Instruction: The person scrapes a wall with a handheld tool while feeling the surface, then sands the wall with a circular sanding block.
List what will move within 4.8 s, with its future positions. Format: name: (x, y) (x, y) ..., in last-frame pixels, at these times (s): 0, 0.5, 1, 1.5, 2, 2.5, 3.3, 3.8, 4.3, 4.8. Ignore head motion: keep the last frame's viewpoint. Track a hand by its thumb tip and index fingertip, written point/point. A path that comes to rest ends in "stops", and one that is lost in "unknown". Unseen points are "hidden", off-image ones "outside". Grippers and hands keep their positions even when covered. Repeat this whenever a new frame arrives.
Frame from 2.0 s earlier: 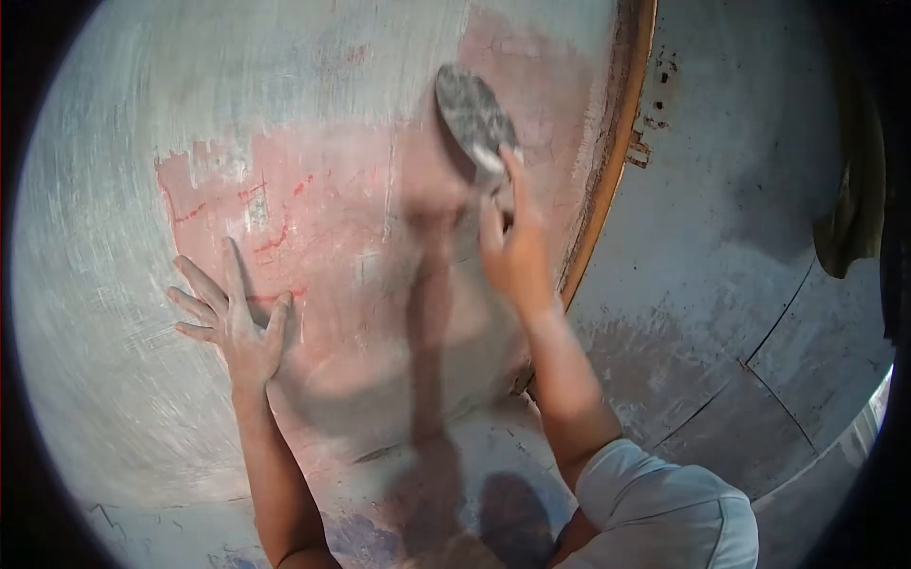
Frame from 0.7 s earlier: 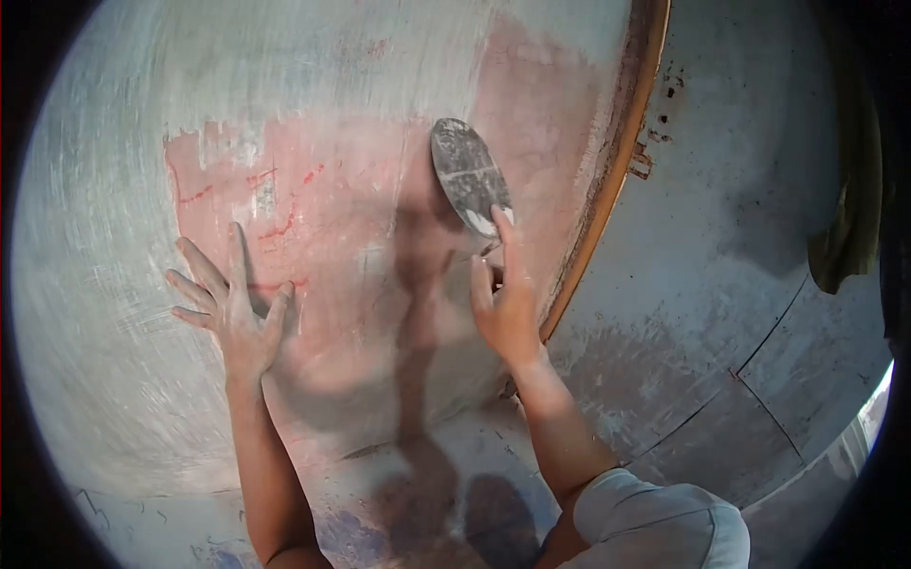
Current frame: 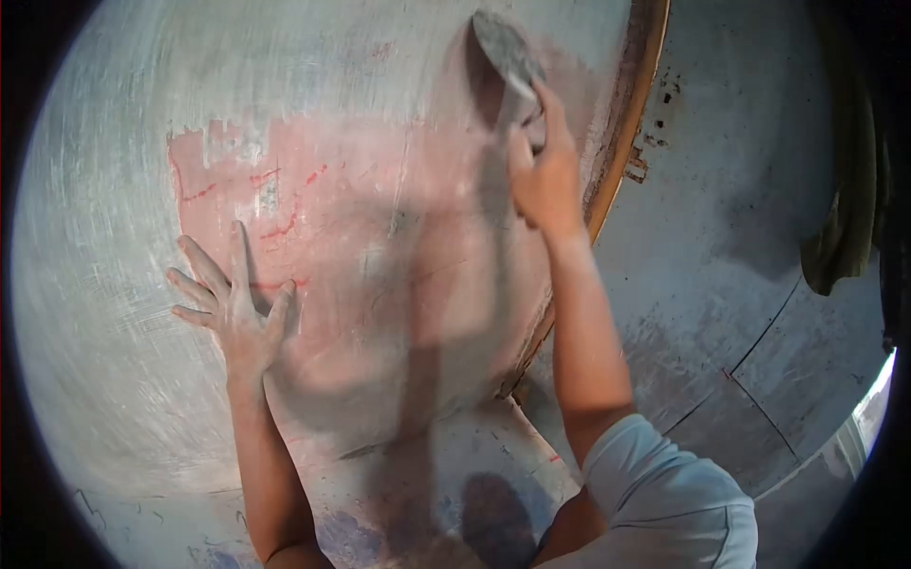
metal trowel with wooden handle: (511, 64) (500, 77) (491, 80) (494, 85) (504, 66) (483, 128) (486, 155) (485, 161) (487, 146) (506, 103)
right hand: (516, 143)/(534, 99) (507, 153)/(533, 103) (490, 156)/(520, 107) (497, 159)/(527, 106) (495, 149)/(527, 103) (481, 211)/(518, 155) (483, 231)/(520, 174) (488, 230)/(522, 171) (491, 222)/(524, 163) (505, 188)/(534, 132)

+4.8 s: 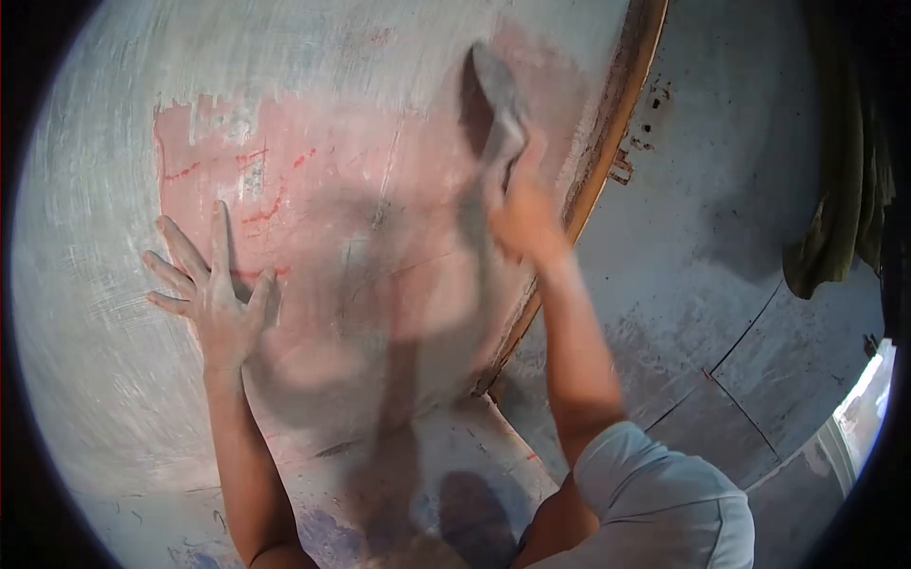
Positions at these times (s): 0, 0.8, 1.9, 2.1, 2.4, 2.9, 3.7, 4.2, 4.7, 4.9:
metal trowel with wooden handle: (501, 97) (496, 101) (515, 63) (504, 103) (516, 63) (512, 61) (505, 65) (519, 180) (591, 206) (592, 203)
right hand: (495, 181)/(526, 128) (491, 188)/(529, 131) (512, 158)/(544, 96) (512, 184)/(542, 118) (514, 159)/(544, 101) (507, 155)/(539, 99) (494, 161)/(530, 99) (519, 254)/(550, 193) (578, 265)/(598, 225) (584, 263)/(599, 224)

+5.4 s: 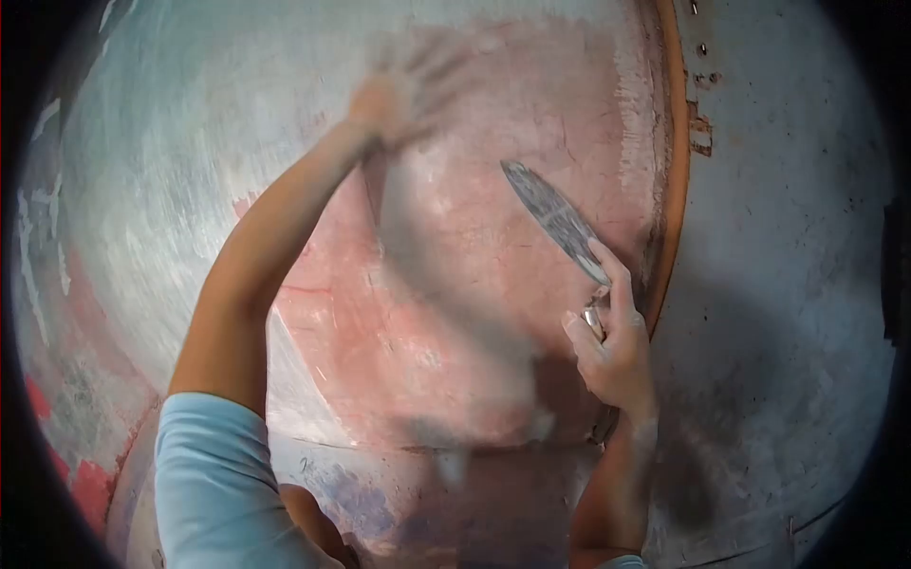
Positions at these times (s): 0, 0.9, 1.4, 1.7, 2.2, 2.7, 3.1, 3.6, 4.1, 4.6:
metal trowel with wooden handle: (559, 228) (511, 237) (480, 218) (476, 209) (433, 191) (421, 158) (410, 117) (400, 97) (408, 106) (407, 103)
left hand: (424, 73)/(418, 25) (343, 102)/(325, 69) (333, 288)/(296, 269) (369, 323)/(334, 286) (376, 327)/(334, 268) stops
right hand: (578, 314)/(599, 245) (548, 319)/(550, 254) (510, 300)/(515, 236) (488, 300)/(505, 244) (445, 269)/(447, 214) (434, 241)/(439, 181) (429, 201)/(431, 138) (426, 173)/(421, 117) (436, 182)/(429, 123) (436, 182)/(427, 119)

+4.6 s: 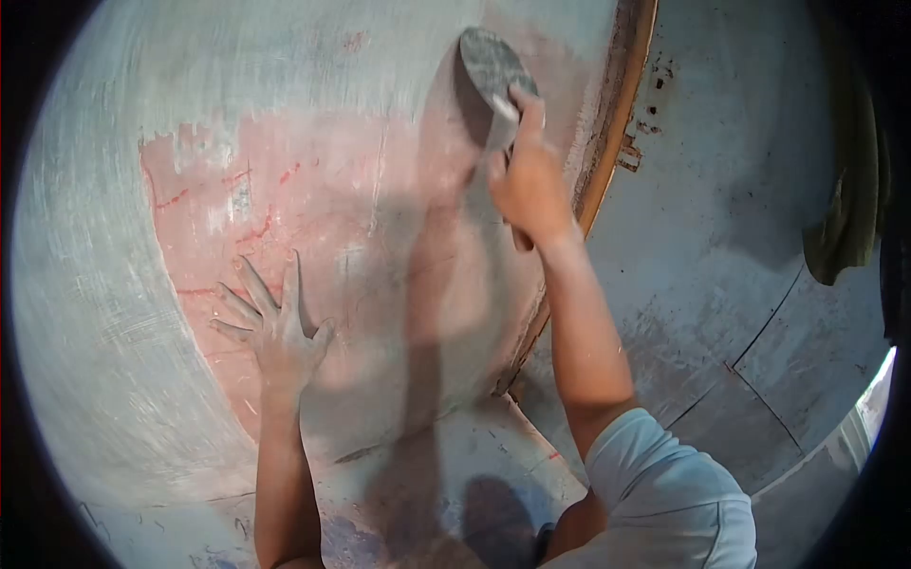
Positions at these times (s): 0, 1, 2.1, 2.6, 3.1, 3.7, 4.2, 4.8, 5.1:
metal trowel with wooden handle: (498, 77) (502, 66) (515, 23) (509, 22) (510, 31) (514, 100) (493, 109) (485, 95) (476, 129)
right hand: (504, 160)/(519, 102) (517, 141)/(530, 84) (519, 108)/(533, 57) (518, 106)/(533, 54) (518, 110)/(531, 64) (519, 159)/(536, 120) (529, 151)/(511, 94) (508, 144)/(486, 85) (501, 177)/(478, 117)

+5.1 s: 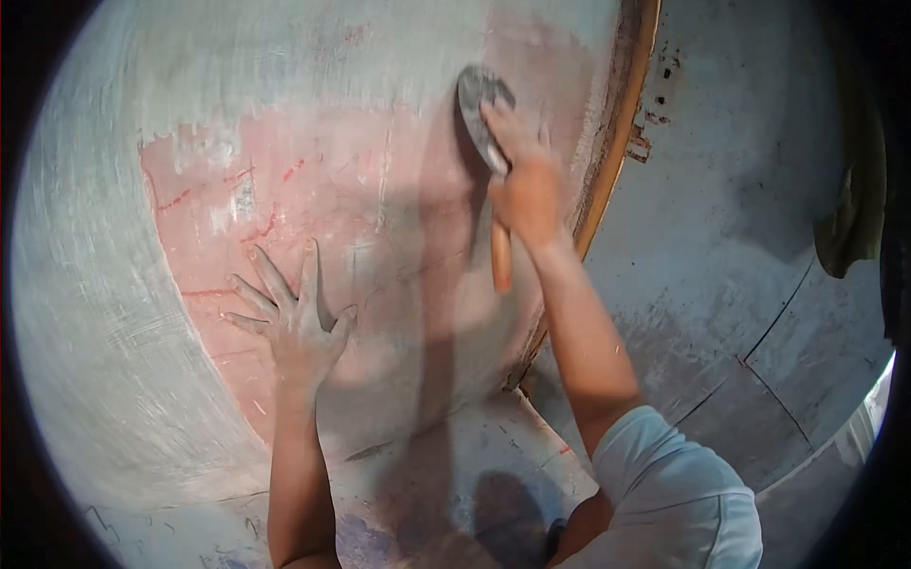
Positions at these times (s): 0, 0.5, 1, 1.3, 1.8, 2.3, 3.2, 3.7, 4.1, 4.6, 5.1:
metal trowel with wooden handle: (484, 121) (487, 116) (494, 83) (481, 165) (484, 147) (486, 141) (493, 124) (489, 133) (498, 122) (488, 131) (486, 119)
right hand: (510, 170)/(485, 109) (513, 165)/(487, 106) (514, 134)/(493, 72) (495, 200)/(482, 141) (505, 187)/(485, 123) (521, 170)/(487, 113) (532, 150)/(497, 95) (524, 162)/(493, 106) (538, 143)/(502, 88) (527, 159)/(494, 103) (525, 152)/(490, 97)

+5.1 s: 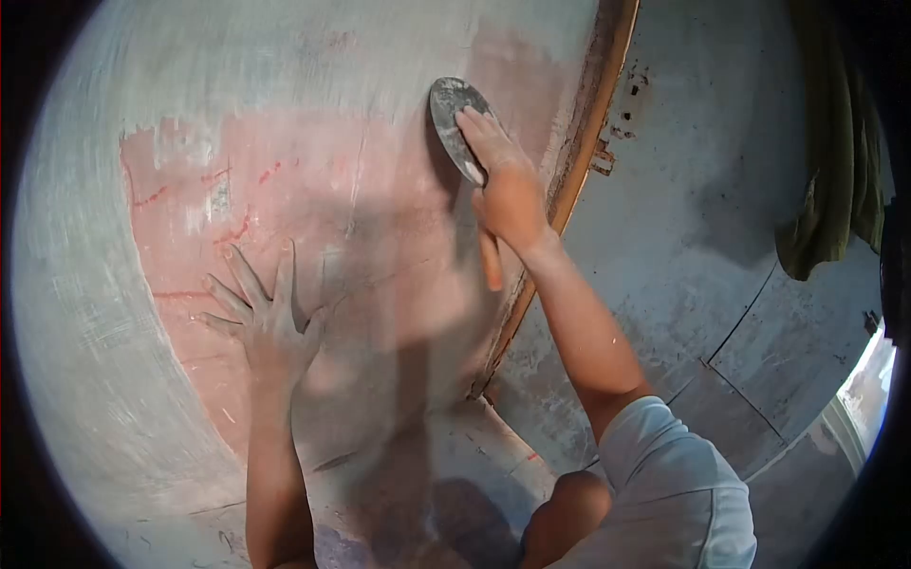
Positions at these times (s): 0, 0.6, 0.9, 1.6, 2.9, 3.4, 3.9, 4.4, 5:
metal trowel with wooden handle: (457, 131) (477, 51) (441, 163) (456, 136) (483, 77) (489, 62) (494, 63) (507, 51) (499, 58)
right hand: (493, 163)/(462, 109) (500, 96)/(479, 43) (473, 188)/(455, 138) (470, 196)/(459, 129) (501, 128)/(486, 72) (509, 107)/(489, 51) (514, 108)/(493, 50) (525, 90)/(500, 42) (521, 95)/(497, 48)

